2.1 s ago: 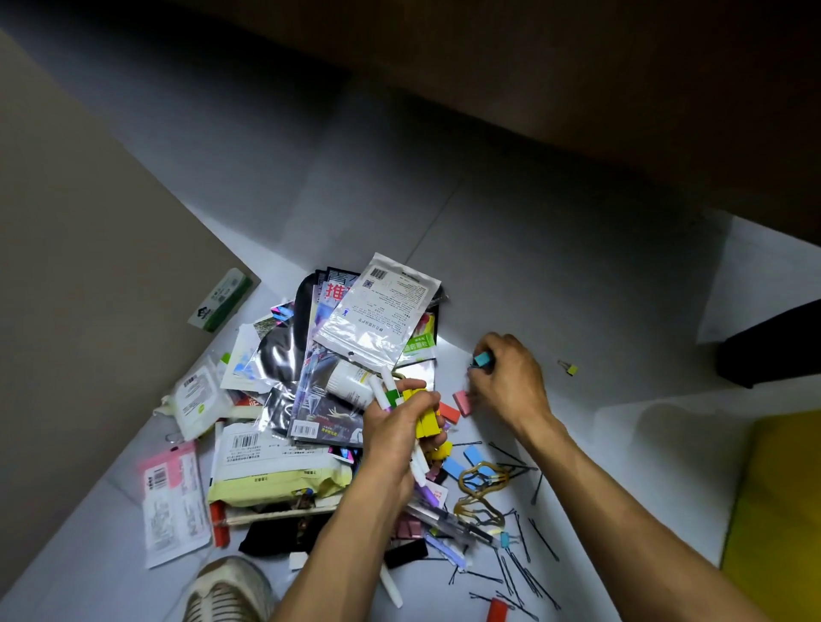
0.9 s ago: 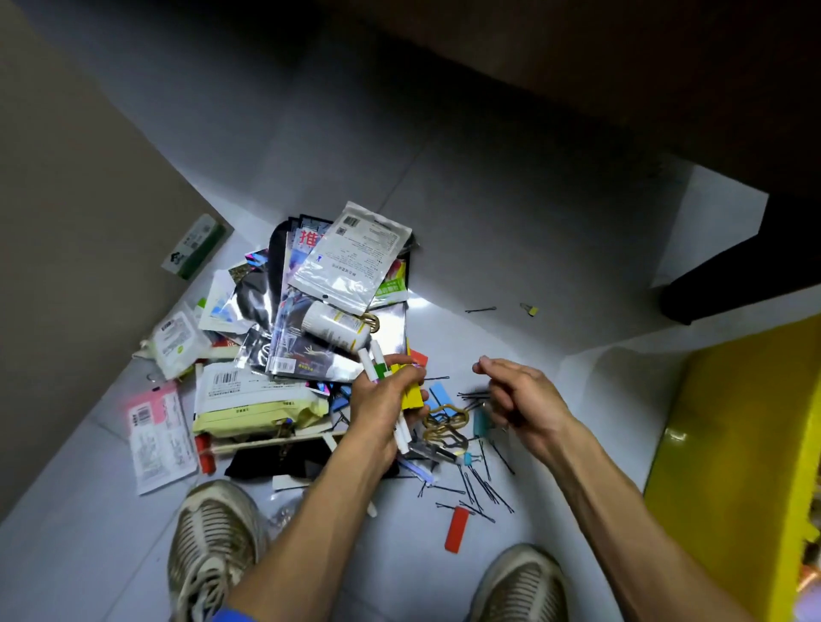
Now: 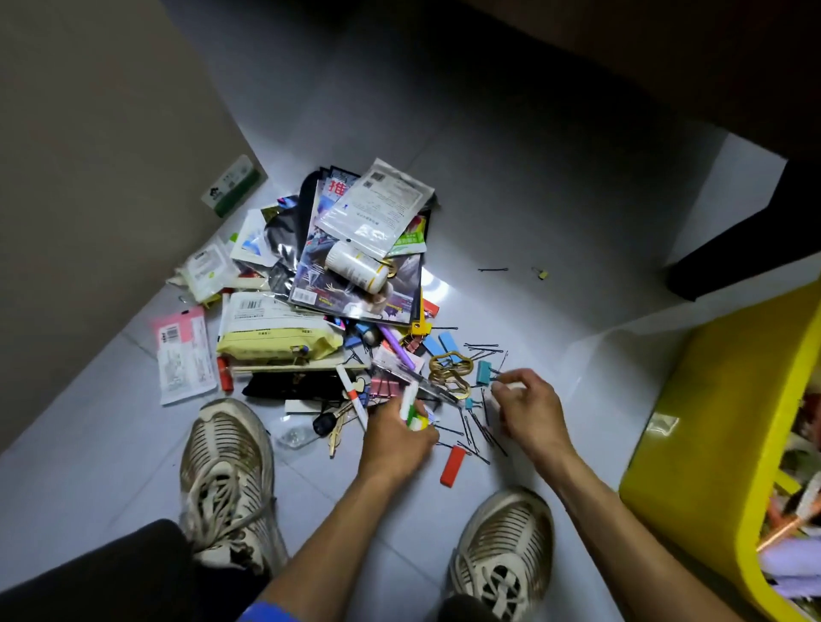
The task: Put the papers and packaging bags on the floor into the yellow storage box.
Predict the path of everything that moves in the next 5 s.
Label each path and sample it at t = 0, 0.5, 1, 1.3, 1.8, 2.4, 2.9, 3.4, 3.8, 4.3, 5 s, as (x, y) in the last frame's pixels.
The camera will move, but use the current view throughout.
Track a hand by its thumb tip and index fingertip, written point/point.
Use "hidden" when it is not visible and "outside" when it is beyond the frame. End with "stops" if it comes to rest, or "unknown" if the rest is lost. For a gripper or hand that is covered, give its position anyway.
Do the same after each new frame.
bunch of white markers and colored blocks: (410, 409) (468, 449) (375, 388) (373, 368) (433, 345) outside hidden hidden hidden hidden hidden
red rectangular block: (453, 466) (429, 432) (405, 399) (405, 374) (457, 335) hidden hidden hidden hidden hidden hidden
handful of blue and pink blocks: hidden (488, 374) (438, 344) (434, 348) (519, 331) outside hidden hidden hidden hidden hidden
bunch of clips and small packets: hidden hidden hidden hidden hidden hidden hidden (414, 383) (383, 370) (390, 365) (386, 364)
left hand: (435, 435)/(427, 421) (468, 460)/(462, 436) (407, 391)/(394, 377) (410, 362)/(395, 350) (469, 325)/(461, 311) outside (728, 345)/(727, 351) (375, 400)/(380, 388) (362, 389)/(335, 363) (336, 379)/(320, 364) (368, 347)/(376, 347)
right hand: (490, 376)/(494, 373) (467, 370)/(490, 373) (430, 355)/(454, 342) (432, 355)/(451, 349) (534, 314)/(506, 309) outside outside (456, 418)/(464, 387) (396, 389)/(413, 351) (410, 366)/(420, 343) (389, 349)/(385, 341)

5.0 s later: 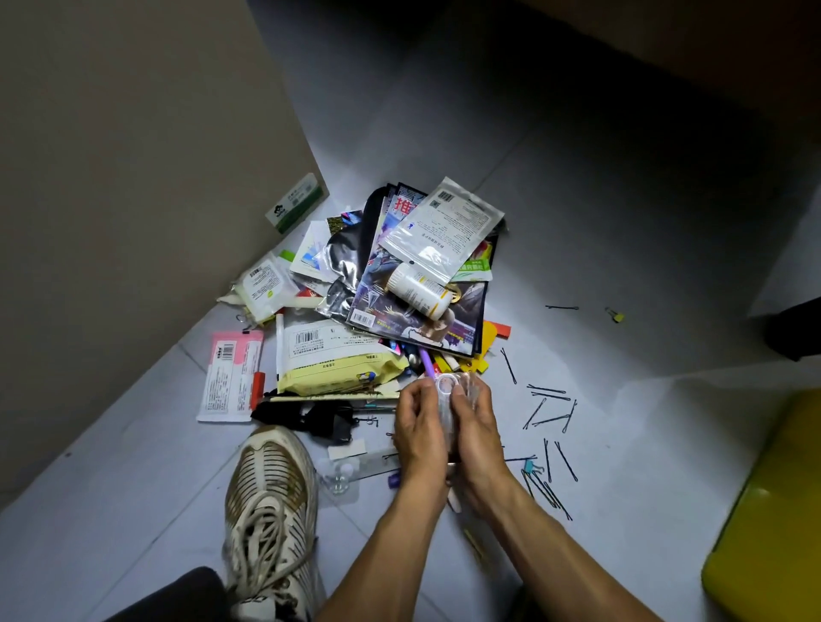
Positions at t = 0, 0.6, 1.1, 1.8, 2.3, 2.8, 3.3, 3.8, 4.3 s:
bunch of clips and small packets: (448, 404) (543, 409) outside hidden hidden hidden hidden hidden hidden
stack of magazines: (410, 285) (410, 285) (410, 285) (410, 285) (410, 285) (424, 283) (425, 319) (413, 276) (600, 240)
white printed packaging bag: (443, 230) (443, 230) (443, 230) (443, 230) (443, 230) (443, 230) (461, 249) (523, 280) (516, 360)
white pill bottle with yellow label: (419, 291) (419, 291) (419, 291) (419, 291) (419, 291) (419, 291) (439, 338) (493, 444) (493, 444)
green and white sachet: (476, 260) (476, 260) (476, 260) (476, 260) (476, 260) (476, 260) (488, 289) (550, 332) (552, 423)
left hand: (428, 384)/(438, 384) (532, 379)/(533, 373) outside outside (492, 262)/(513, 264) (418, 247)/(381, 234) (414, 280)/(401, 266) (385, 261)/(365, 225) (620, 237)/(597, 210)
right hand: (452, 388)/(447, 379) (560, 394)/(546, 379) outside outside (573, 306)/(536, 301) (455, 240)/(488, 229) (463, 293)/(470, 281) (529, 324)/(523, 317) (709, 358)/(700, 339)

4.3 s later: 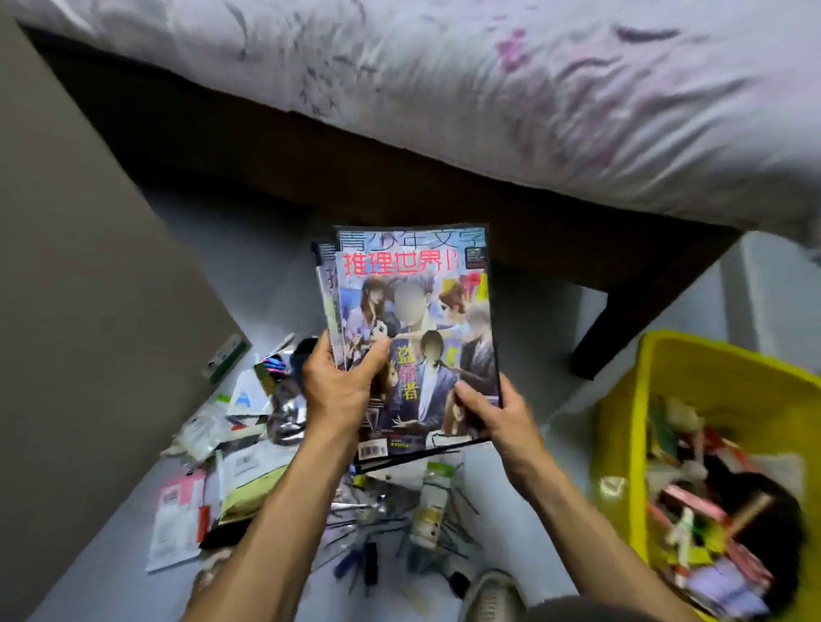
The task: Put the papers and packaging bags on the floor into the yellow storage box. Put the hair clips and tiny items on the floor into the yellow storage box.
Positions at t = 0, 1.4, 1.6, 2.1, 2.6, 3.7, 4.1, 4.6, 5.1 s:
stack of magazines: (413, 340) (706, 488) stops
white printed packaging bag: (410, 472) (410, 472) (410, 472) (478, 390) (749, 432) hidden hidden hidden hidden
white pill bottle with yellow label: (430, 513) (430, 513) (433, 530) (512, 453) (686, 576) stops
black eye mask in clear packaging: (295, 391) (295, 391) (295, 391) (295, 391) (295, 391) (295, 391) (314, 385) (358, 404) (345, 422)
left hand: (382, 344)/(367, 335) (374, 457)/(369, 431) (387, 452)/(364, 421) (442, 402)/(448, 396) (650, 416)/(662, 399) (289, 406)/(289, 394) (303, 430)/(292, 410) (255, 446)/(261, 430) (327, 441)/(318, 428)
right hand: (452, 390)/(456, 382) (426, 496)/(441, 486) (407, 507)/(430, 489) (527, 462)/(531, 422) (761, 544)/(801, 496) (356, 434)/(348, 419) (318, 399)/(333, 397) (349, 415)/(355, 407) (349, 424)/(350, 422)

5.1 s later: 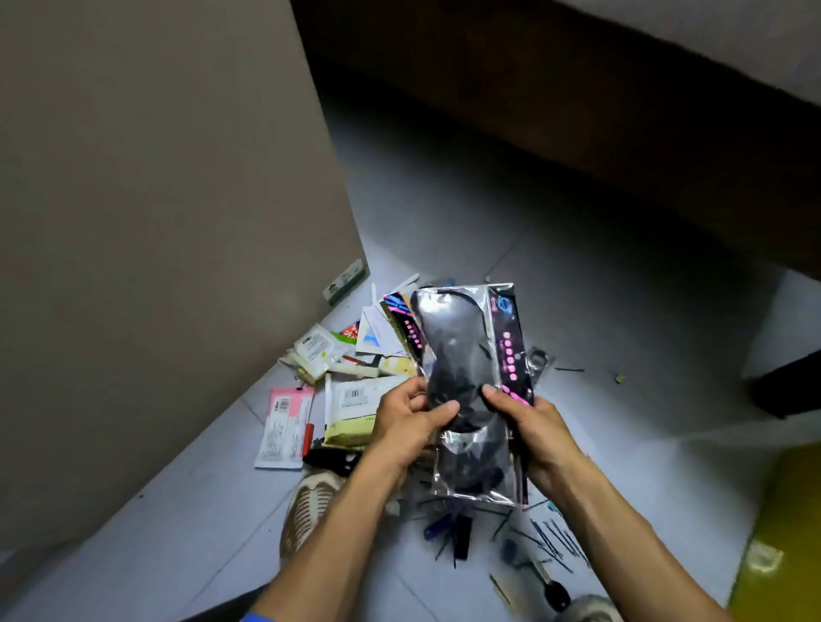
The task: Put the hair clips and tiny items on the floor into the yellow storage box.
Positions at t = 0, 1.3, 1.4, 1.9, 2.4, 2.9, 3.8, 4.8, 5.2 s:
black eye mask in clear packaging: (464, 385) outside outside outside outside outside outside outside hidden
black eye mask in clear packaging: (405, 323) (405, 323) (405, 323) (405, 323) (405, 323) (425, 324) outside outside hidden
yellow and white wet wipes pack: (357, 410) (357, 410) (357, 410) (357, 410) (371, 410) (391, 407) (803, 449) outside outside
left hand: (460, 408)/(451, 391) (516, 404)/(507, 377) (478, 390)/(470, 368) (426, 353)/(414, 362) (428, 418)/(404, 369) (416, 421)/(388, 371) outside (786, 479)/(754, 430) (521, 433)/(519, 411)
right hand: (487, 397)/(484, 393) (605, 450)/(618, 397) (563, 432)/(570, 387) (483, 423)/(476, 407) (459, 392)/(456, 361) (446, 360)/(442, 362) outside outside (604, 482)/(586, 456)

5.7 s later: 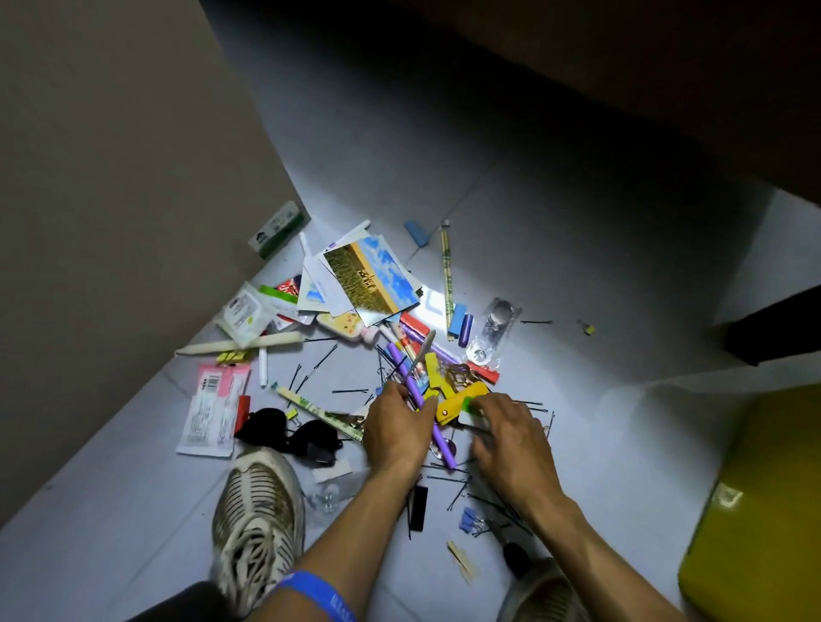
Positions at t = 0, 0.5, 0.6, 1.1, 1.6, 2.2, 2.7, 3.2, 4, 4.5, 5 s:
green and white sachet: (475, 408) hidden hidden hidden (485, 437) outside outside outside stops
long purple stick: (421, 404) (398, 387) (393, 367) (424, 382) (422, 398) outside outside outside outside stops
yellow utility knife: (459, 403) (458, 403) (458, 403) (499, 392) (495, 397) outside outside hidden hidden hidden hidden
blue and yellow blocks: hidden (425, 394) (425, 394) (431, 396) (437, 390) outside hidden hidden hidden hidden hidden
bunch of pens and small items: hidden hidden hidden hidden hidden hidden hidden (428, 349) (428, 349) (428, 349) (435, 321)
left hand: (434, 396)/(418, 403) (398, 401)/(405, 403) (399, 386)/(402, 390) (433, 400)/(417, 380) (446, 378)/(451, 379) outside outside outside (541, 387)/(558, 394) (405, 340)/(366, 317) (429, 338)/(435, 328)
right hand: (481, 439)/(472, 406) (476, 393)/(471, 382) (461, 383)/(474, 384) (480, 400)/(477, 397) (470, 379)/(460, 381) outside outside outside (652, 447)/(634, 417) (460, 340)/(499, 311) (437, 350)/(432, 331)

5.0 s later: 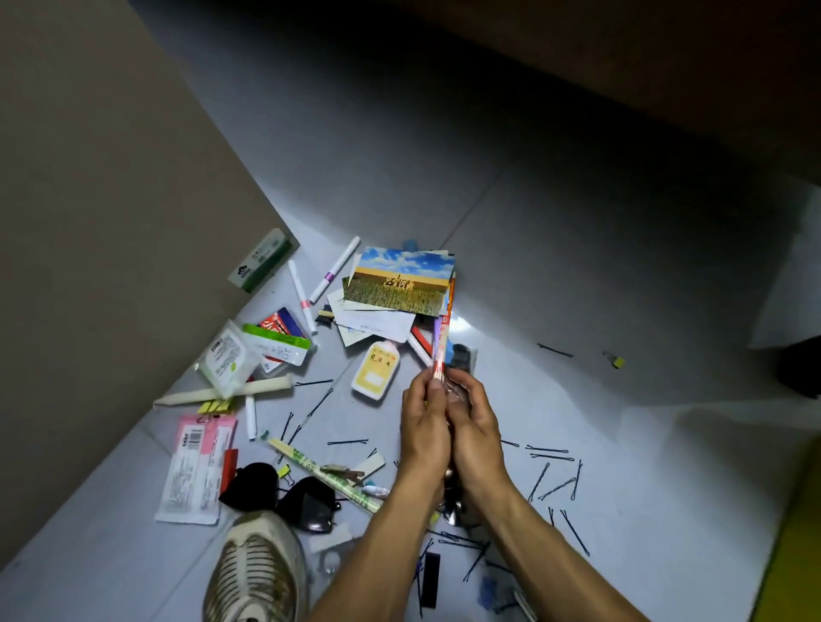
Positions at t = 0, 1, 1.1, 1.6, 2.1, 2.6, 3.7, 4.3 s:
bunch of pens and small items: (441, 359) outside outside outside outside hidden hidden hidden
stack of landscape postcards: (399, 285) (399, 285) (399, 285) (399, 285) (399, 285) (399, 285) (391, 331) (574, 368)
white marker with purple band: (333, 271) (333, 271) (333, 271) (333, 271) (333, 271) (333, 271) (341, 275) (422, 390)
left hand: (435, 381)/(441, 368) outside outside outside outside (376, 380)/(366, 352) (343, 295)/(328, 283) (436, 340)/(459, 348)
right hand: (444, 395)/(439, 373) outside outside outside outside (483, 400)/(460, 379) (420, 318)/(431, 309) (643, 388)/(654, 375)

